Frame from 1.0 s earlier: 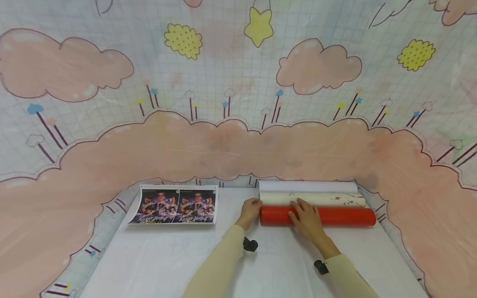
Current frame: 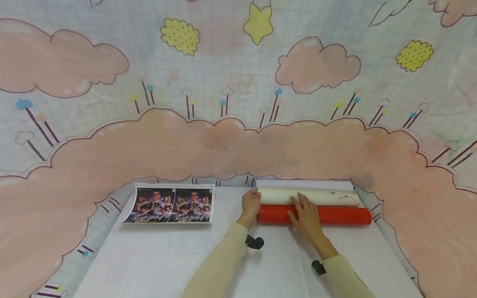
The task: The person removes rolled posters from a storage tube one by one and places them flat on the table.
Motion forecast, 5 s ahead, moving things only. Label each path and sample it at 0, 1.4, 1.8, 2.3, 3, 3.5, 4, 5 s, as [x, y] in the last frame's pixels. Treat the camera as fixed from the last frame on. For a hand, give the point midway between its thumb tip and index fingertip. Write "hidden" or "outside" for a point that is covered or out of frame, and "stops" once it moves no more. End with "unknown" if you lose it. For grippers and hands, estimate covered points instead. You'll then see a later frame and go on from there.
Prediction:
cream floral storage tube: [309, 198] [313, 203] [312, 207] [306, 218] [298, 236] [291, 249] [289, 250] [286, 244]
left hand: [255, 192] [244, 190] [241, 195] [242, 212] [236, 238] [232, 252] [229, 253] [216, 247]
right hand: [285, 205] [293, 202] [291, 208] [285, 218] [273, 237] [268, 249] [268, 250] [260, 243]

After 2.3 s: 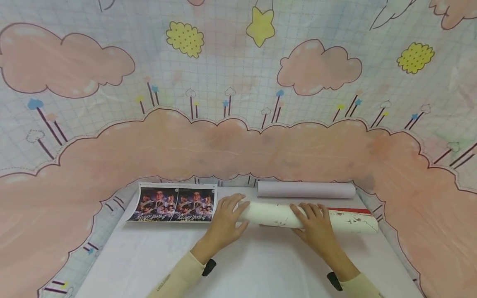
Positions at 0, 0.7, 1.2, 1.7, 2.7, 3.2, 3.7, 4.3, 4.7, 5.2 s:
cream floral storage tube: [307, 218] [299, 236] [292, 248] [290, 250] [287, 244] stops
left hand: [244, 211] [238, 237] [233, 251] [231, 252] [218, 246] [220, 246] [221, 244] [219, 246] [218, 247] [219, 242]
right hand: [286, 218] [275, 236] [270, 249] [269, 249] [261, 243] stops

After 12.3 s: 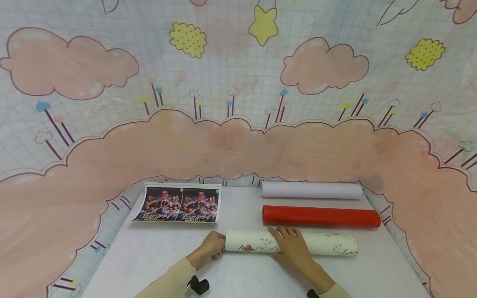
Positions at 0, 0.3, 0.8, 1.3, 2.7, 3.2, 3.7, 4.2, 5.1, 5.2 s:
cream floral storage tube: [291, 243] [292, 242] [292, 245] [292, 244] [299, 243] [298, 246] [298, 245] [298, 245] [309, 247] [309, 247]
left hand: [223, 243] [221, 246] [222, 249] [222, 248] [228, 248] [224, 252] [227, 238] [227, 241] [214, 241] [211, 242]
right hand: [265, 241] [264, 241] [265, 244] [266, 243] [272, 242] [272, 245] [271, 245] [271, 245] [280, 245] [282, 246]

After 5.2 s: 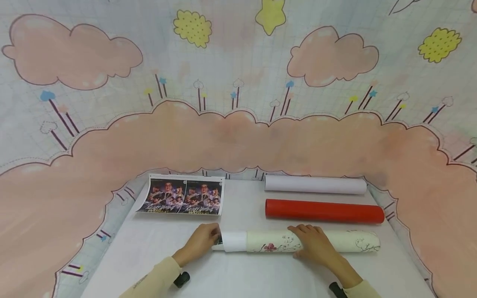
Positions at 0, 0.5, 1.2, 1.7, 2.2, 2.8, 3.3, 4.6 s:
cream floral storage tube: [312, 242] [314, 241] [314, 241] [321, 240] [331, 237] [336, 234] [339, 232] [330, 237]
purple stage-photo poster with white back: [234, 242] [236, 239] [235, 240] [234, 240] [231, 236] [229, 232] [227, 229] [205, 205]
left hand: [214, 235] [221, 229] [223, 246] [214, 243] [203, 236] [192, 231] [185, 227] [156, 216]
right hand: [284, 240] [286, 240] [286, 240] [294, 238] [303, 235] [308, 233] [310, 232] [302, 235]

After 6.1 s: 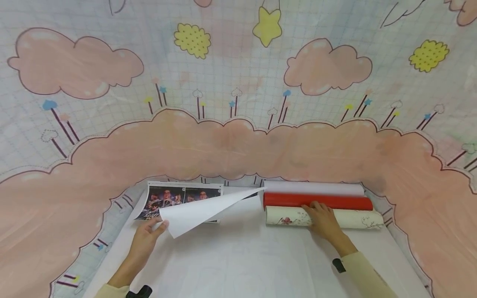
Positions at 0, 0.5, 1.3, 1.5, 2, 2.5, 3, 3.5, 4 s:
purple stage-photo poster with white back: [213, 210] [229, 219] [251, 243] [251, 251] [252, 256] [252, 254] [257, 260] stops
left hand: [164, 220] [181, 224] [204, 248] [204, 256] [205, 262] [205, 259] [203, 256] [207, 263] [219, 265]
right hand: [299, 216] [298, 209] [294, 229] [294, 235] [291, 235] [290, 234] [297, 234] [293, 240] [287, 242]

